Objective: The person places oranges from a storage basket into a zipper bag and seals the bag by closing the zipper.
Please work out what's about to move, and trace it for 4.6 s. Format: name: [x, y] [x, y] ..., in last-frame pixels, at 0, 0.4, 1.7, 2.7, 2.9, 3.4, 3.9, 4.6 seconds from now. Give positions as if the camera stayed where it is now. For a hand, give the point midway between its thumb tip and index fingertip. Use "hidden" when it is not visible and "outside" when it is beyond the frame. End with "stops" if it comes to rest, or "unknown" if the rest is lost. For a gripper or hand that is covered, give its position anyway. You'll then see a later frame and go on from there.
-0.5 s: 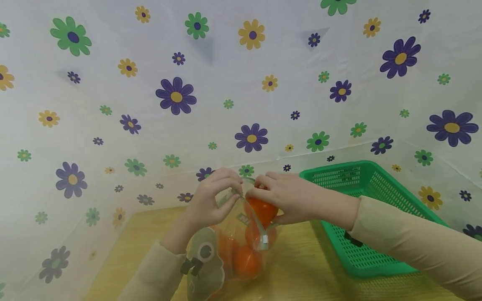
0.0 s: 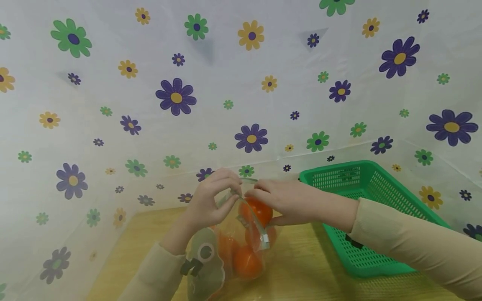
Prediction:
orange: [256, 212] [251, 215] [229, 239] stops
right hand: [249, 209] [249, 209] [262, 211] [285, 211] [292, 211] [305, 212] [317, 211] [333, 214]

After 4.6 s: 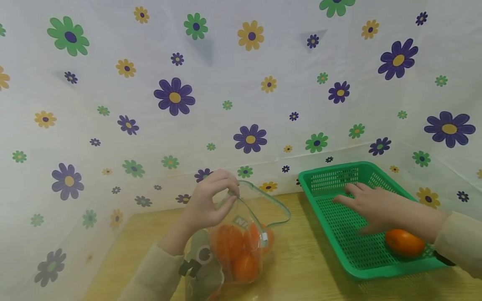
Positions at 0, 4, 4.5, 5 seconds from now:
orange: [404, 242] hidden [377, 225] [360, 219]

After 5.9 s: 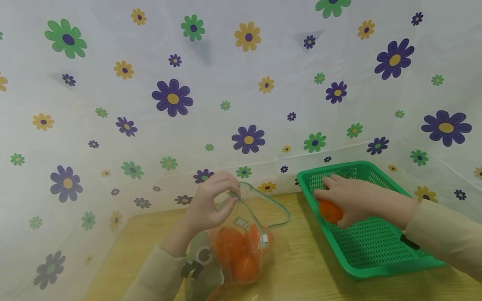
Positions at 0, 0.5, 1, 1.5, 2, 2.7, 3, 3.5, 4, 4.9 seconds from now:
orange: [227, 244] [227, 244] [227, 244] [227, 244] [227, 244] [227, 244] [227, 244] [223, 238] [217, 235] [219, 240]
orange: [332, 209] [313, 208] [297, 206] [275, 207] [270, 211] [268, 213] [268, 215] [262, 216] [254, 204] [251, 211]
left hand: [231, 194] [231, 194] [231, 194] [231, 195] [230, 195] [230, 194] [231, 191] [229, 186] [216, 201] [197, 205]
right hand: [314, 209] [296, 207] [283, 205] [262, 206] [256, 211] [253, 214] [253, 213] [251, 217] [254, 215] [261, 213]

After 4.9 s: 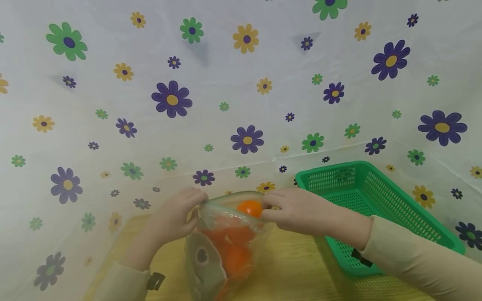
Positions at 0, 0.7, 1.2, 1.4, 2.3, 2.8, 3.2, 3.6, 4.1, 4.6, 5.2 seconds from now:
clear zipper bag with green cartoon print: [227, 246] [237, 243] [241, 239] [241, 239] [245, 234] [247, 229] [250, 224] [248, 224] [247, 226] stops
orange: [218, 239] hidden hidden hidden [239, 222] [246, 221] [250, 217] [249, 217] [247, 218] [245, 218] [244, 215]
orange: [250, 211] [256, 209] [257, 208] [258, 206] [262, 208] [273, 210] [276, 209] [274, 211] [271, 214] [269, 215] [263, 217]
left hand: [197, 205] [201, 202] [203, 200] [203, 200] [195, 186] [188, 180] [189, 177] [190, 176] [190, 178] stops
right hand: [259, 212] [272, 196] [276, 188] [277, 184] [279, 170] [281, 161] [283, 161] [282, 161] [281, 166] [280, 172] [280, 176]

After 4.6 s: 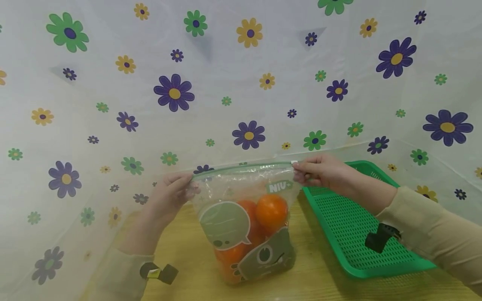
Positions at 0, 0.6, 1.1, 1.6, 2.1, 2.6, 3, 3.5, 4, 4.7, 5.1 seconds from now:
orange: [272, 212] [257, 212] stops
left hand: [191, 176] [190, 177] [189, 173] [188, 173] [194, 166] [219, 161] [249, 164] [272, 170] [273, 173] stops
right hand: [283, 170] [282, 173] [278, 172] [277, 172] [278, 176] [278, 178] stops

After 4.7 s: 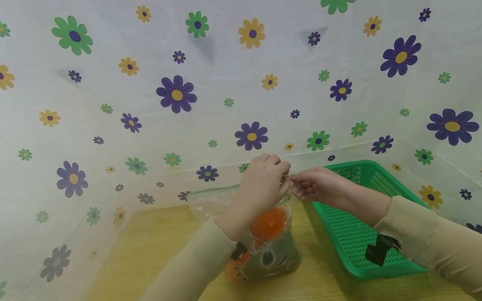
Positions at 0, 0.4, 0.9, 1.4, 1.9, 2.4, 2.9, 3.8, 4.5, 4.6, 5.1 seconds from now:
left hand: [277, 174] [276, 175] [271, 176] [262, 176] [255, 178] [245, 179] [236, 181] [219, 184] [197, 184] [195, 184] [192, 183]
right hand: [280, 180] [280, 180] [282, 180] [282, 180] [283, 179] [284, 179] [285, 179] [286, 178] [291, 176] stops

